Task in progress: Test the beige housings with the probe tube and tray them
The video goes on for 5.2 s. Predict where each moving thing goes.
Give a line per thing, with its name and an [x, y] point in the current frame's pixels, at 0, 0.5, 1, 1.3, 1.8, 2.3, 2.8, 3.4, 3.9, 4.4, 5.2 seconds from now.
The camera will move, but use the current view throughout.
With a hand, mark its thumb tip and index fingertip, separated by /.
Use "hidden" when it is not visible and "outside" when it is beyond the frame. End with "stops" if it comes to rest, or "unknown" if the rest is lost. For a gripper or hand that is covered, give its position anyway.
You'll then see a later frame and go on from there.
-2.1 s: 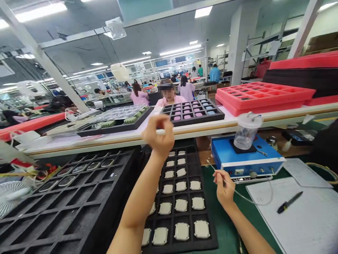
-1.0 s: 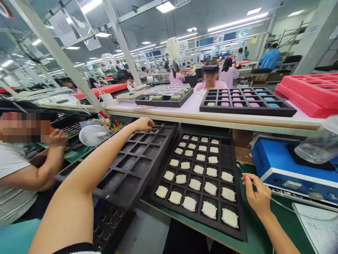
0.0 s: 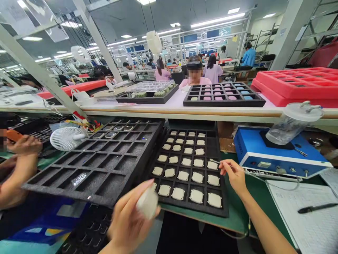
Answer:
clear probe tube with metal tip: [255, 176] [237, 168] [237, 172] [234, 173] [236, 171] [234, 170] [233, 170] [241, 173] stops
beige housing: [148, 202] [191, 148] [201, 156] [201, 156] [202, 157] stops
left hand: [157, 206]/[150, 185] [193, 148]/[193, 142] [200, 157]/[204, 151] [201, 158]/[204, 151] [201, 161]/[205, 153] [202, 161]/[206, 153] stops
right hand: [222, 162]/[219, 164] [212, 156]/[208, 155] [214, 160]/[211, 160] [211, 162]/[207, 162] [213, 160]/[211, 160] stops

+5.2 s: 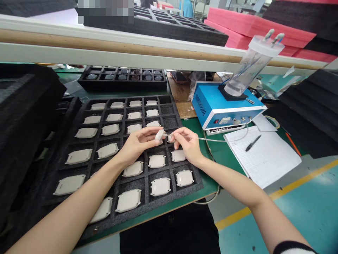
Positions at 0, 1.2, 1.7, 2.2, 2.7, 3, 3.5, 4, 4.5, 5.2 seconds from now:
clear probe tube with metal tip: [211, 140] [211, 139] [211, 140] [211, 140] [211, 140] [211, 140] [217, 147] stops
beige housing: [159, 136] [159, 136] [159, 136] [159, 136] [159, 136] [159, 136] [157, 126] [173, 124] stops
left hand: [161, 142]/[162, 129] [162, 142]/[163, 129] [160, 142]/[162, 130] [161, 143]/[163, 130] [161, 143]/[163, 130] [161, 143]/[163, 130] [161, 120]/[160, 124] [173, 122]/[176, 120] unknown
right hand: [173, 133]/[174, 137] [173, 133]/[173, 137] [173, 133]/[174, 137] [173, 134]/[173, 138] [173, 133]/[174, 137] [173, 134]/[173, 137] [187, 127]/[184, 130] [187, 128]/[183, 132] [184, 130]/[183, 133] [181, 130]/[179, 134]

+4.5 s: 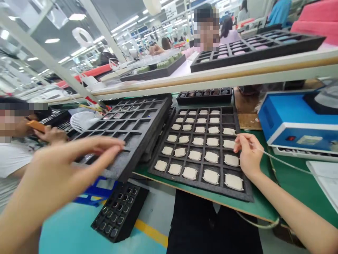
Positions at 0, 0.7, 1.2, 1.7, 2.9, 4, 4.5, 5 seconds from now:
clear probe tube with metal tip: [280, 161] [281, 159] [282, 159] [279, 157] [260, 149] [272, 152] stops
beige housing: [118, 116] [136, 105] hidden hidden [214, 139] stops
left hand: [115, 148]/[118, 143] [133, 106]/[137, 104] unknown
right hand: [240, 135]/[238, 138] [237, 134]/[235, 138] [237, 133]/[235, 137] [235, 135]/[233, 138] [226, 141]/[225, 143] stops

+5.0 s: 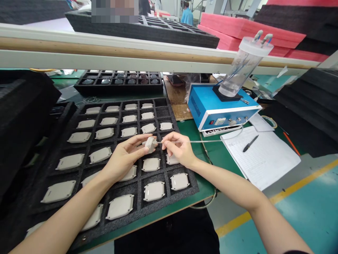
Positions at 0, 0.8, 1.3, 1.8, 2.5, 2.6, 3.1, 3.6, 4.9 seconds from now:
clear probe tube with metal tip: [205, 141] [205, 141] [206, 141] [206, 141] [206, 142] [206, 142] [206, 141] [205, 143] [210, 149]
beige housing: [151, 145] [151, 144] [151, 145] [150, 145] [150, 145] [150, 145] [150, 145] [150, 145] [163, 115]
left hand: [151, 147]/[152, 136] [151, 147]/[152, 136] [152, 147]/[152, 136] [151, 147]/[152, 136] [151, 147]/[152, 136] [151, 147]/[152, 136] [151, 147]/[151, 136] [150, 146]/[151, 136] [157, 118]/[156, 116]
right hand: [162, 143]/[163, 143] [162, 143]/[163, 144] [161, 144]/[162, 144] [162, 144]/[163, 144] [163, 144]/[162, 144] [163, 144]/[162, 144] [163, 143]/[163, 144] [166, 142]/[165, 143] [171, 144]/[168, 146]

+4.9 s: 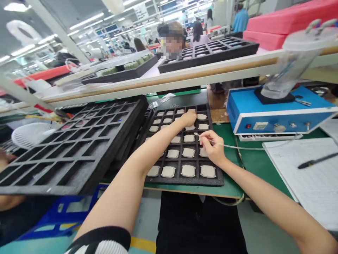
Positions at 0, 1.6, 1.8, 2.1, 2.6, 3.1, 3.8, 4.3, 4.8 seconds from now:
clear probe tube with metal tip: [238, 147] [235, 145] [236, 144] [237, 144] [230, 143] [227, 142] stops
beige housing: hidden hidden [168, 187] [186, 123] [190, 132] [186, 134] [189, 132] stops

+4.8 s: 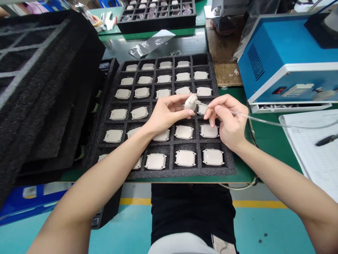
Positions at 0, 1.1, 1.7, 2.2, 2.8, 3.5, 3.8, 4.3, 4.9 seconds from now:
clear probe tube with metal tip: [264, 121] [277, 122] stops

